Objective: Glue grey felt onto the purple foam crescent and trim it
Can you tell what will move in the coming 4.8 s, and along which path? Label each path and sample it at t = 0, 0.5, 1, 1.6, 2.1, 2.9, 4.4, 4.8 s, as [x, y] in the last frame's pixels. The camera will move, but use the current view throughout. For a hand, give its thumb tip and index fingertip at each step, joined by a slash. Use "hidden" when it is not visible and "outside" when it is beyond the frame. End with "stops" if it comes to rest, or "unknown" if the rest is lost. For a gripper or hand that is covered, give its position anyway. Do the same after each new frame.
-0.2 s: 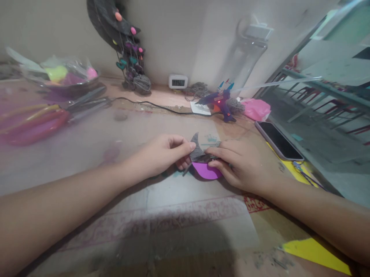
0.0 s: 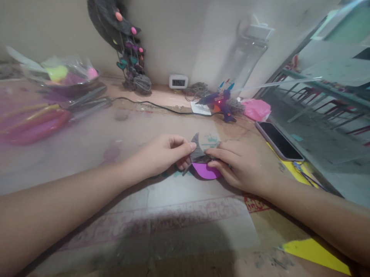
purple foam crescent with grey felt: [201, 165] [200, 165] [202, 165] [201, 166] [201, 166] [206, 163] [203, 157] [202, 159]
small thread snips: [207, 158] [206, 158] [209, 157] [204, 160] [204, 160] [219, 151] [218, 169] [221, 168]
left hand: [198, 145]/[191, 160] [197, 145]/[191, 160] [197, 145]/[193, 160] [198, 146]/[191, 162] [198, 147]/[191, 163] [197, 146]/[192, 160] [195, 142]/[197, 149] [200, 153]/[189, 167]
right hand: [209, 161]/[206, 156] [208, 161]/[207, 156] [212, 161]/[207, 153] [208, 163]/[207, 156] [208, 163]/[207, 157] [224, 150]/[218, 144] [216, 158]/[216, 163] [216, 158]/[215, 165]

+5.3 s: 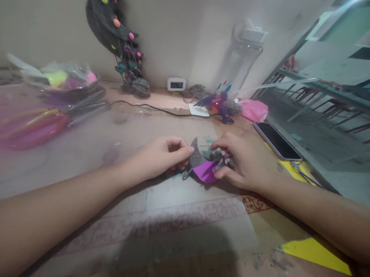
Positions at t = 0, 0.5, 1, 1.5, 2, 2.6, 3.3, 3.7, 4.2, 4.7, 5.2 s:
small thread snips: [220, 160] [207, 160] [210, 165] [203, 161] [202, 163] [204, 160] [212, 155] [224, 172] [225, 169] [224, 171] [226, 167]
left hand: [196, 149]/[187, 161] [196, 150]/[187, 162] [196, 150]/[187, 163] [195, 151]/[187, 164] [196, 151]/[188, 164] [195, 151]/[188, 163] [195, 150]/[191, 161] [198, 149]/[189, 164] [197, 164]/[191, 168] [197, 162]/[188, 170] [194, 157]/[189, 167]
right hand: [211, 162]/[211, 152] [206, 164]/[206, 156] [208, 169]/[203, 155] [206, 165]/[204, 159] [204, 166]/[203, 159] [205, 164]/[205, 158] [210, 159]/[208, 152] [207, 162]/[214, 165] [208, 160]/[215, 164] stops

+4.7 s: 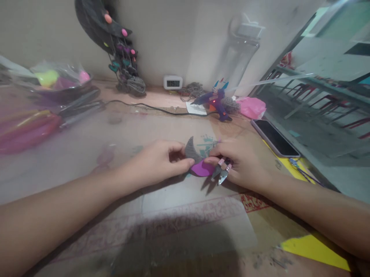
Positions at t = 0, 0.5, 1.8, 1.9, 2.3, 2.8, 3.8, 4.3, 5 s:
small thread snips: [222, 170] [224, 166] [202, 159] [202, 159] [202, 159] [204, 159] [213, 153] [210, 155] [205, 159]
left hand: [194, 162]/[186, 170] [192, 157]/[186, 167] [194, 153]/[183, 164] [194, 152]/[182, 164] [194, 152]/[182, 165] [193, 151]/[182, 163] stops
right hand: [204, 161]/[211, 163] [205, 158]/[213, 162] [206, 160]/[204, 154] [206, 160]/[205, 155] [205, 159]/[205, 156] [207, 161]/[205, 155] [214, 157]/[211, 152] [212, 159]/[209, 153] [208, 161]/[206, 156]

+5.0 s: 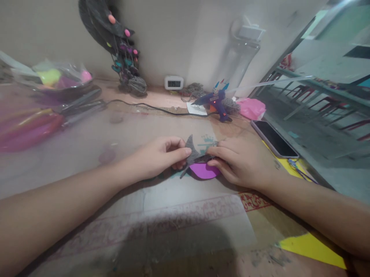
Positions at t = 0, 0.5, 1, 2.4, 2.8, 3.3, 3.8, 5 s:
small thread snips: [206, 158] [205, 158] [206, 158] [214, 161] [217, 169] [225, 164] [226, 162] [219, 155]
left hand: [194, 151]/[184, 161] [194, 150]/[184, 161] [194, 150]/[184, 160] [193, 148]/[184, 158] [198, 159]/[190, 164] [197, 161]/[185, 169] [193, 164]/[193, 167] [195, 150]/[181, 164]
right hand: [208, 161]/[207, 155] [208, 159]/[206, 155] [209, 160]/[207, 154] [204, 174]/[208, 155] [204, 162]/[208, 162] [207, 160]/[211, 164] [207, 159]/[213, 164] [213, 159]/[210, 150]

